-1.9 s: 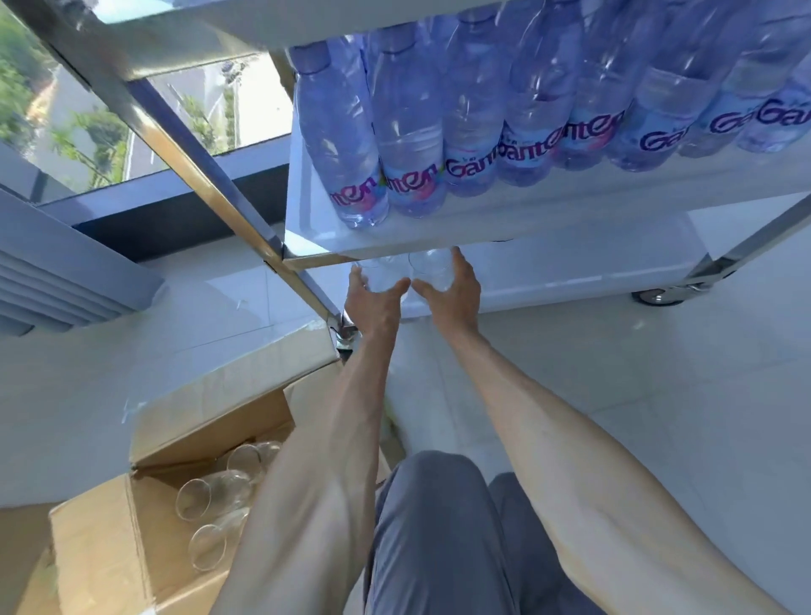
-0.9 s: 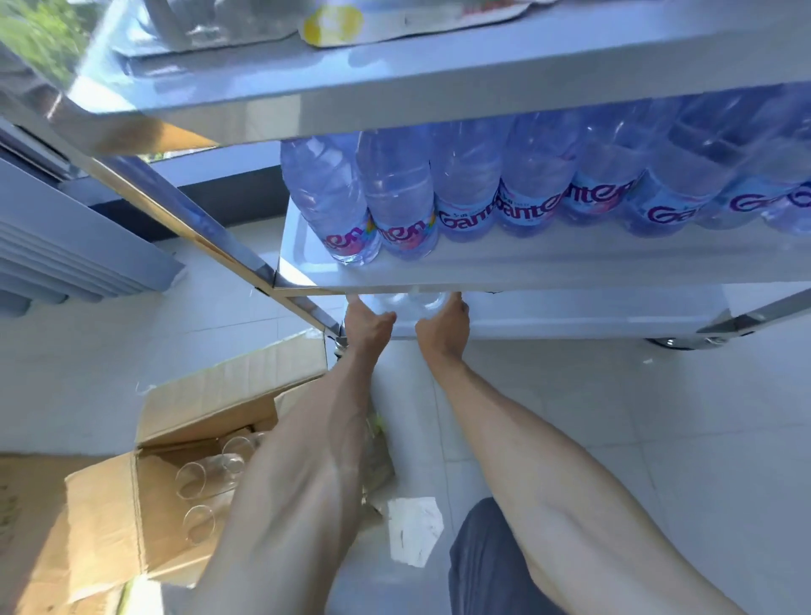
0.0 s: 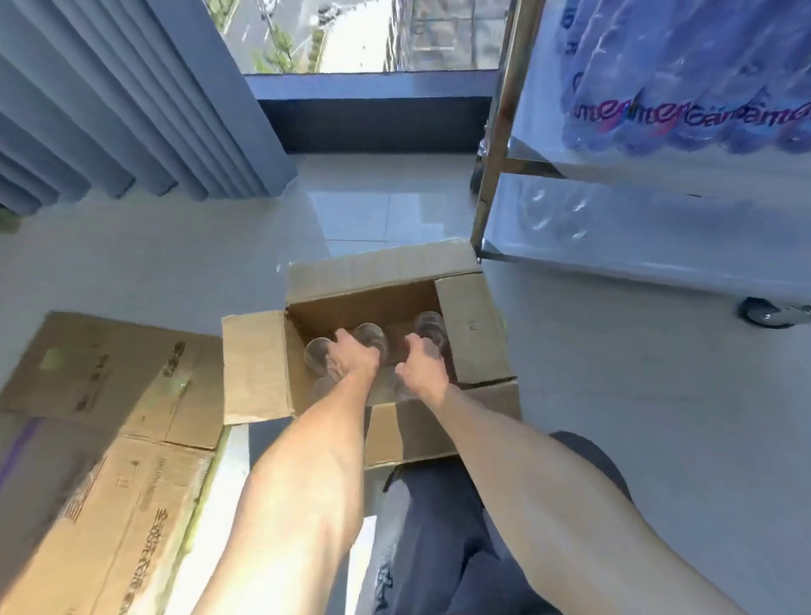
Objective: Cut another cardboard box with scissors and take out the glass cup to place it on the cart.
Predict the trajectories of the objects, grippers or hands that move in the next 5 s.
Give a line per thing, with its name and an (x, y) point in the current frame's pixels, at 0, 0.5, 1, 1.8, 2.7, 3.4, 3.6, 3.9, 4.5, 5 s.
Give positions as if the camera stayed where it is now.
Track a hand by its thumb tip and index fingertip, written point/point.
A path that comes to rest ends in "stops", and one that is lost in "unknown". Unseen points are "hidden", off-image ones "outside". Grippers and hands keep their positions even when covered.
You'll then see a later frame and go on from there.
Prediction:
clear drinking glass: (369, 340) (369, 334) (368, 333) (371, 315) (523, 451) (516, 450) (509, 446) (515, 435) (565, 355) (538, 236)
clear drinking glass: (430, 330) (424, 325) (419, 321) (456, 320) (687, 495) (663, 500) (663, 509) (650, 487) (664, 403) (610, 251)
left hand: (371, 347)/(349, 341) (387, 335)/(357, 320) (382, 339)/(352, 326) (405, 324)/(350, 317) (515, 450)/(550, 448) (498, 447)/(554, 448) (500, 454)/(552, 438) (529, 450)/(531, 432) (615, 356)/(569, 337) (574, 252)/(526, 228)

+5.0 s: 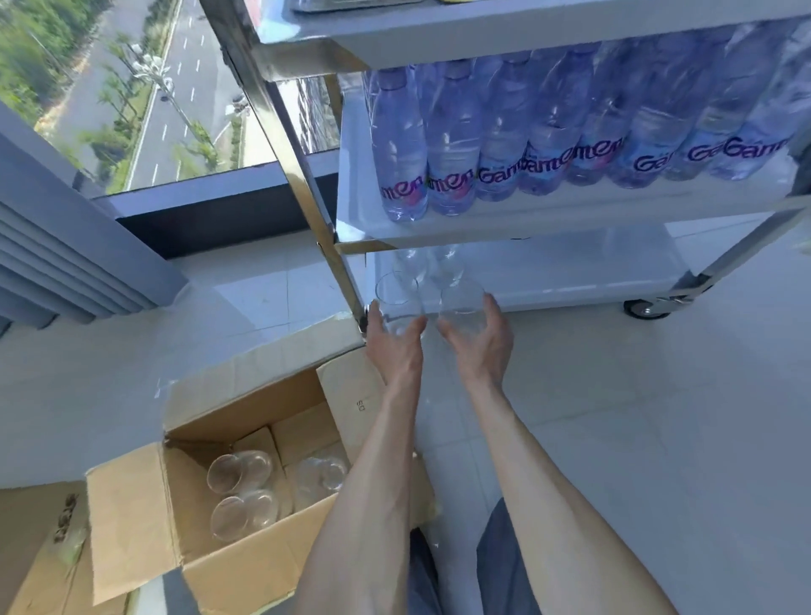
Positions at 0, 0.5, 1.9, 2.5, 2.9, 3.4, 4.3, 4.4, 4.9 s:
clear drinking glass: (399, 302) (407, 274) (408, 274) (411, 282) stops
clear drinking glass: (463, 304) (452, 273) (452, 273) (448, 280) stops
clear drinking glass: (239, 472) (239, 472) (239, 472) (239, 472) (239, 472) (232, 468) (249, 428) (237, 424) (339, 500)
clear drinking glass: (319, 477) (319, 477) (319, 477) (319, 477) (319, 477) (318, 474) (287, 417) (282, 413) (480, 507)
left hand: (426, 314)/(382, 299) (430, 280)/(389, 268) (427, 279)/(385, 262) (346, 365)/(352, 353) (276, 463)/(256, 457) (254, 464)/(204, 467) (262, 435)/(216, 422) (251, 431)/(198, 416) (332, 542)/(292, 486)
right hand: (435, 323)/(476, 301) (429, 284)/(468, 259) (438, 286)/(470, 250) (423, 355)/(418, 346) (305, 411)/(302, 405) (287, 505)/(311, 462) (255, 441)/(291, 403) (254, 437)/(286, 396) (465, 527)/(511, 463)

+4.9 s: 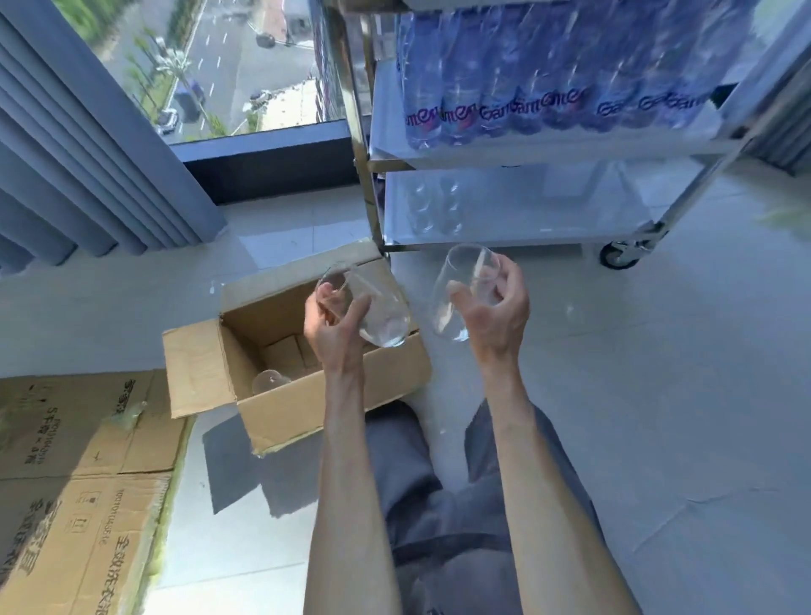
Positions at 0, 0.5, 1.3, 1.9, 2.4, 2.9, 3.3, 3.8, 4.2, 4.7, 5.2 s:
clear drinking glass: (367, 308) (414, 338) (412, 338) (409, 327) (417, 327) (484, 245) (503, 196) (491, 197) (483, 198) stops
clear drinking glass: (463, 292) (492, 327) (491, 334) (497, 322) (498, 331) (532, 247) (556, 198) (551, 207) (528, 209) (490, 203) (485, 209)
left hand: (369, 298)/(340, 281) (389, 307)/(428, 316) (401, 307)/(425, 318) (398, 299)/(432, 314) (412, 301)/(434, 315) (505, 237)/(470, 228) (524, 192)/(494, 183) (504, 190)/(492, 193) (482, 225)/(480, 219) (441, 226)/(402, 220) (443, 224)/(406, 216)
right hand: (452, 285)/(483, 261) (518, 290)/(471, 303) (510, 299)/(470, 309) (524, 293)/(475, 304) (521, 297)/(479, 314) (510, 250)/(543, 238) (538, 199)/(575, 186) (538, 206)/(570, 193) (517, 214)/(546, 197) (483, 210)/(496, 193) (479, 210)/(493, 184)

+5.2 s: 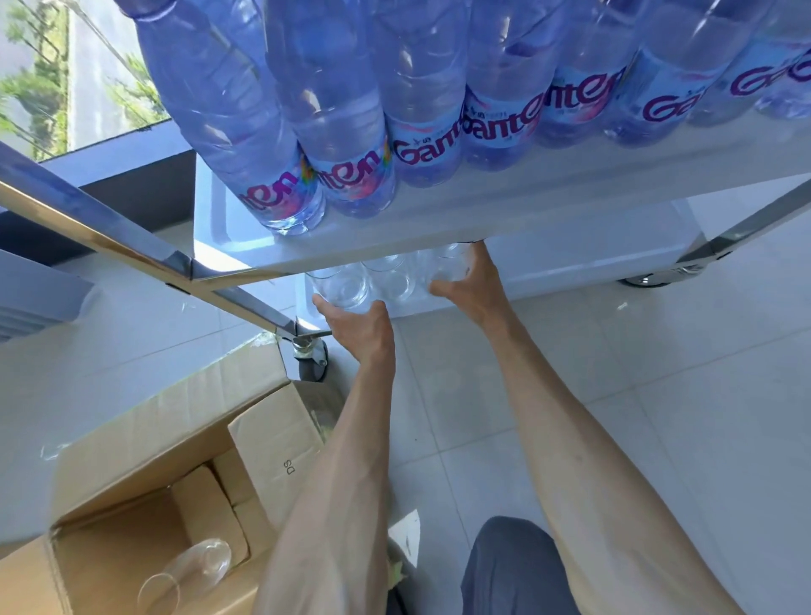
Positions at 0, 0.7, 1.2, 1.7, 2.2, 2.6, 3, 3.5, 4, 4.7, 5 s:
clear drinking glass: (185, 577) (185, 577) (185, 577) (185, 577) (181, 583) (189, 582) (195, 540) (296, 538) (475, 398) (495, 266) (487, 258)
left hand: (379, 307)/(320, 295) (373, 302)/(315, 290) (358, 316)/(304, 300) (218, 449)/(221, 427) (190, 582)/(135, 596) (185, 587)/(155, 583) (173, 556)/(139, 556) outside/(217, 552) (479, 464)/(399, 381) (382, 311)/(328, 297) (365, 339)/(315, 321)
right hand: (433, 285)/(452, 231) (422, 288)/(446, 232) (427, 307)/(482, 251) (365, 404)/(360, 385) (199, 564)/(199, 534) (226, 555)/(229, 530) (222, 559)/(214, 535) outside/(327, 547) (454, 456)/(511, 418) (464, 274)/(510, 256) (470, 290)/(513, 258)

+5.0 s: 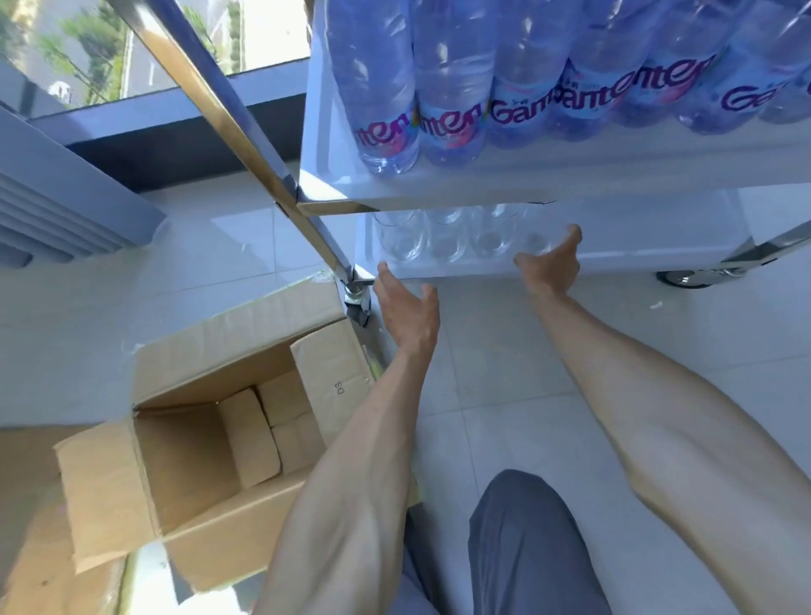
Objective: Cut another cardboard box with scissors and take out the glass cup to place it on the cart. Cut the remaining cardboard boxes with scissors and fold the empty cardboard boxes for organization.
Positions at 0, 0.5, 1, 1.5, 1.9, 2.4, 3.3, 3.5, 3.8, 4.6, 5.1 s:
left hand: (424, 285)/(381, 264) (330, 399)/(326, 378) (319, 519)/(312, 489) (444, 535)/(427, 494) (449, 550)/(432, 503) (426, 562)/(414, 524) (321, 527)/(308, 507) (298, 518)/(277, 503) (254, 479)/(247, 457) (220, 350)/(222, 343) (72, 354)/(92, 335)
right hand: (523, 258)/(567, 235) (416, 390)/(425, 372) (388, 551)/(402, 511) (508, 565)/(538, 543) (491, 568)/(517, 529) (466, 556)/(484, 522) (357, 511)/(365, 485) (333, 510)/(333, 483) (298, 464)/(296, 443) (266, 357)/(271, 346) (155, 320)/(186, 306)

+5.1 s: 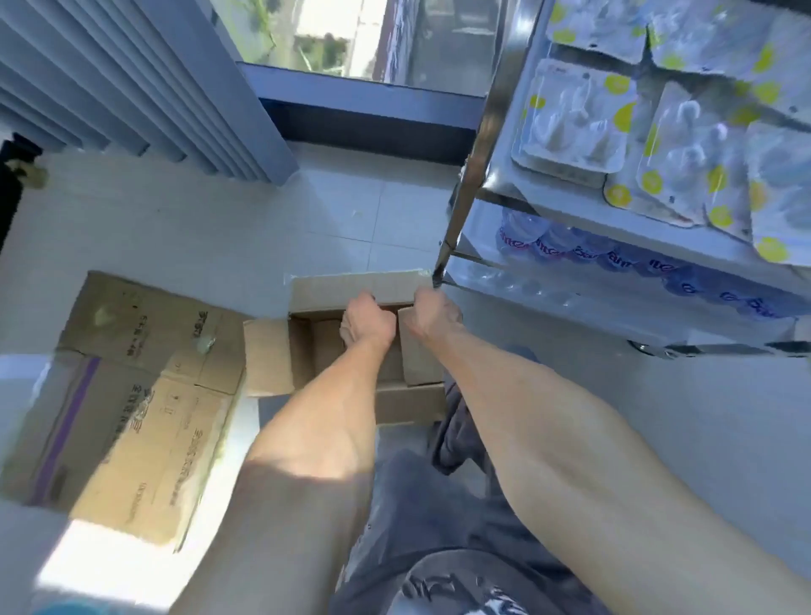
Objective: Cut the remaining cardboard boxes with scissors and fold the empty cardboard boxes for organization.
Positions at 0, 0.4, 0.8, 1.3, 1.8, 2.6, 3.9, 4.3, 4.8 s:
black-handled scissors: hidden hidden outside outside outside outside (267, 398) (322, 392) (309, 394)
left hand: (376, 316)/(373, 305) (290, 341)/(285, 333) (213, 511)/(207, 502) outside outside outside (247, 411)/(255, 411) (280, 381)/(286, 377) (300, 411)/(300, 408)
right hand: (419, 316)/(421, 309) (333, 339)/(338, 328) (284, 450)/(270, 430) outside/(223, 608) outside outside (276, 399)/(276, 398) (327, 400)/(329, 402) (312, 415)/(302, 408)

